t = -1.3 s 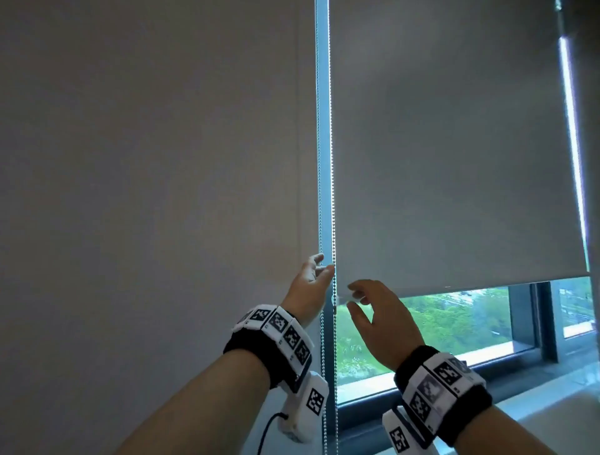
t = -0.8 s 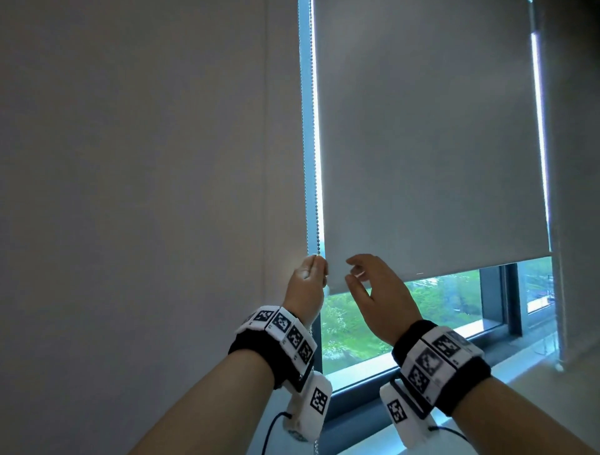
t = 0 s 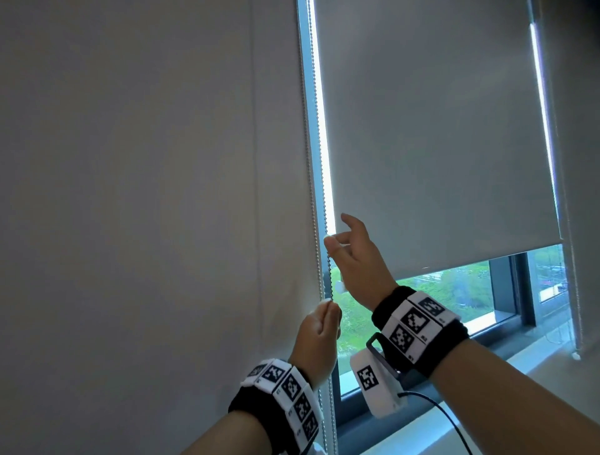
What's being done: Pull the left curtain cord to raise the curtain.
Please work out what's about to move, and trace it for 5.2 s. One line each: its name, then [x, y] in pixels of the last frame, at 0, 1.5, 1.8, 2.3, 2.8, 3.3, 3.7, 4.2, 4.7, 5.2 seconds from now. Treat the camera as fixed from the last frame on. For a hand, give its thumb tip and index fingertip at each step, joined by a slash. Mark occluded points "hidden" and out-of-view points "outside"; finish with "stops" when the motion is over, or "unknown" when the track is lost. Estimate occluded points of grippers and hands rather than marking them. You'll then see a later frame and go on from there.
metal bead chain cord: [327, 281] [340, 212] [333, 247] [334, 225] [332, 260] [335, 223] [336, 260] [333, 250] [329, 216] [335, 252]
gray roller blind: [155, 225] [167, 215] [166, 204] [163, 166] [166, 133] [171, 100] [177, 63] [178, 31] [258, 22] hidden
left hand: [338, 303]/[338, 328] [339, 190]/[343, 207] [340, 258]/[355, 284] [355, 333]/[356, 344] [338, 196]/[341, 197] [336, 226]/[341, 250] [358, 320]/[358, 334] [317, 209]/[339, 221] [328, 200]/[334, 222] [344, 278]/[349, 299]
right hand: [327, 235]/[339, 213] [344, 310]/[339, 330] [347, 234]/[335, 240] [325, 214]/[337, 237] [321, 297]/[326, 313] [351, 269]/[335, 287] [333, 198]/[323, 218] [329, 262]/[323, 287] [341, 302]/[327, 316] [333, 187]/[322, 193]

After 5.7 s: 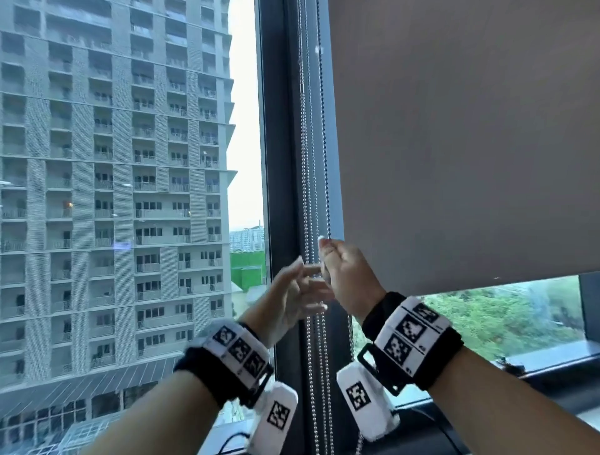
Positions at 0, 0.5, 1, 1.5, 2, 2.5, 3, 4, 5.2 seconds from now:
metal bead chain cord: [327, 235] [314, 203] [324, 224] [331, 222] [320, 244] [318, 232] [326, 255] [326, 231] [312, 194]
left hand: [309, 264]/[330, 276] [311, 161]/[321, 186] [327, 226]/[337, 252] [299, 253]/[339, 280] [321, 141]/[337, 160] [316, 167]/[317, 190] [332, 280]/[336, 305] [318, 141]/[342, 165] [313, 159]/[311, 183]
right hand: [320, 236]/[321, 264] [313, 330]/[308, 343] [336, 200]/[320, 211] [327, 194]/[326, 220] [314, 292]/[314, 316] [340, 260]/[316, 267] [326, 183]/[312, 190] [317, 246]/[329, 276] [322, 242]/[310, 249]

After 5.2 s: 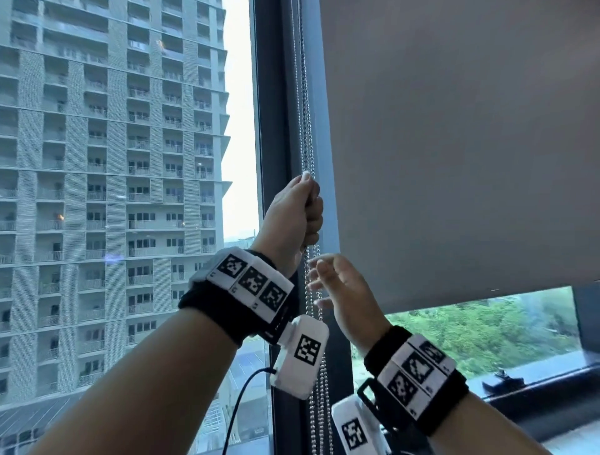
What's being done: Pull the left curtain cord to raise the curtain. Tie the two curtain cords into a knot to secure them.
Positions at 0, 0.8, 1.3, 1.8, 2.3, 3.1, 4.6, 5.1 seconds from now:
metal bead chain cord: [308, 211] [261, 217] [278, 225] [313, 248] [321, 255] [326, 264] [344, 234] [335, 223]
left hand: [309, 176]/[307, 200] [262, 187]/[261, 209] [277, 223]/[293, 238] [318, 271]/[329, 275] [327, 268]/[338, 275] [304, 280]/[316, 290] [349, 236]/[364, 247] [323, 235]/[329, 246]
right hand: [318, 260]/[306, 266] [297, 244]/[305, 229] [307, 238]/[293, 249] [304, 243]/[302, 263] [314, 245]/[306, 260] [327, 264]/[354, 273] [341, 233]/[351, 246] [358, 193]/[372, 219]

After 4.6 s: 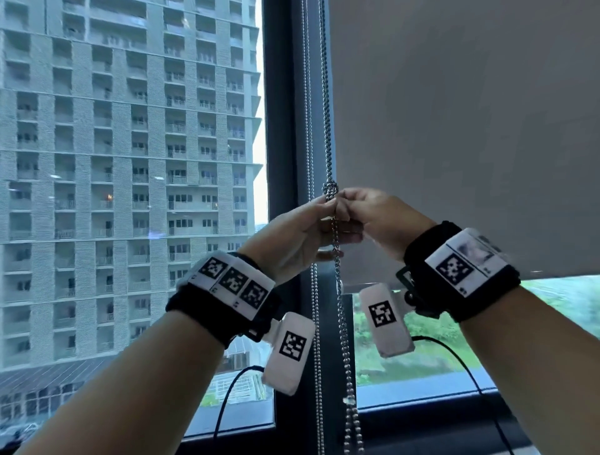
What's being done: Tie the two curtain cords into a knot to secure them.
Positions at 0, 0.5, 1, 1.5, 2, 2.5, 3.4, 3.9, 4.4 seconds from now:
metal bead chain cord: [332, 202] [323, 190] [320, 197] [321, 203] [326, 204] [319, 202] [331, 161] [323, 170] [327, 165]
left hand: [337, 204]/[350, 215] [310, 203]/[316, 214] [306, 197]/[308, 205] [315, 206]/[315, 207] [315, 210]/[316, 215] [321, 214]/[326, 230] [323, 152]/[335, 169] [324, 162]/[339, 173] [325, 168]/[334, 177]
right hand: [332, 203]/[339, 214] [349, 158]/[360, 185] [353, 266]/[342, 287] [343, 299]/[343, 327] [323, 356]/[321, 379] [335, 231]/[308, 199] [347, 139]/[336, 145] [337, 167]/[322, 168] [328, 149]/[320, 162]

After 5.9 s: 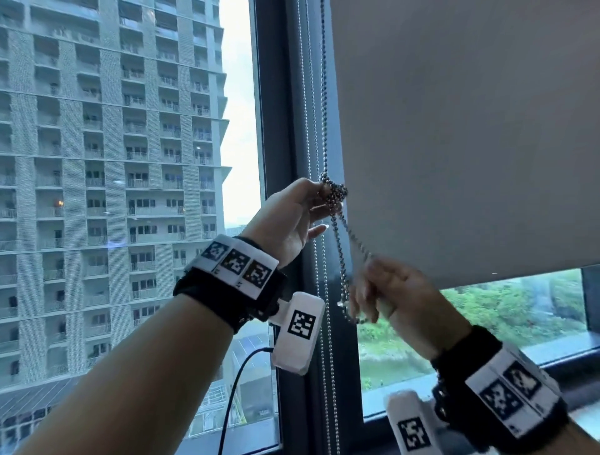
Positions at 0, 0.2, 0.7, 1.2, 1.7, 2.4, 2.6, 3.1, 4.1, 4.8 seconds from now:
metal bead chain cord: [333, 195] [325, 191] [327, 196] [324, 198] [318, 212] [345, 155] [337, 161] [335, 160] [335, 142] [339, 145]
left hand: [322, 188]/[332, 193] [310, 189]/[316, 195] [319, 186]/[328, 191] [325, 204]/[338, 215] [311, 220]/[323, 216] [333, 150]/[343, 155] [327, 144]/[332, 156] [328, 148]/[333, 166] [323, 147]/[333, 159] [318, 149]/[329, 151]
right hand: [366, 257]/[365, 294] [420, 203]/[389, 183] [350, 298]/[354, 327] [338, 276]/[325, 276] [325, 217]/[327, 212] [358, 124]/[350, 135] [357, 142]/[368, 133] [332, 152]/[319, 158] [372, 115]/[370, 131] [375, 126]/[366, 126]

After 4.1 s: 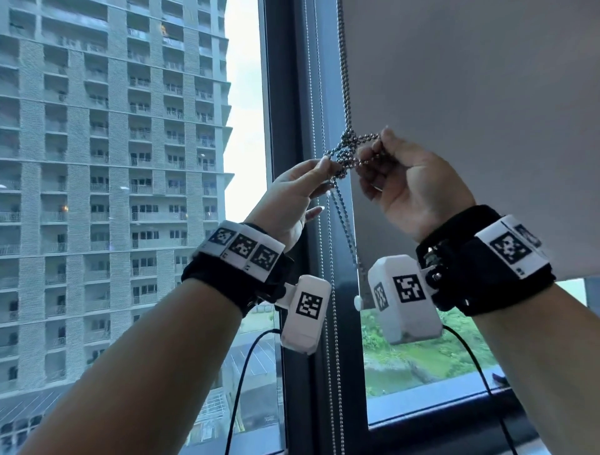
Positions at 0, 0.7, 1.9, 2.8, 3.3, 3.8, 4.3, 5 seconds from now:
metal bead chain cord: [345, 158] [348, 159] [331, 170] [333, 204] [338, 208] [334, 201] [349, 160] [340, 152]
left hand: [333, 161]/[343, 173] [328, 163]/[339, 165] [319, 164]/[325, 164] [323, 205]/[325, 195] [333, 213]/[336, 209] [317, 219]/[331, 219] [334, 164]/[336, 176] [341, 141]/[348, 147]
right hand: [380, 133]/[378, 148] [382, 143]/[375, 143] [367, 165]/[358, 167] [327, 298]/[336, 323] [358, 238]/[351, 223] [340, 201]/[346, 211] [356, 154]/[354, 169] [364, 144]/[347, 143]

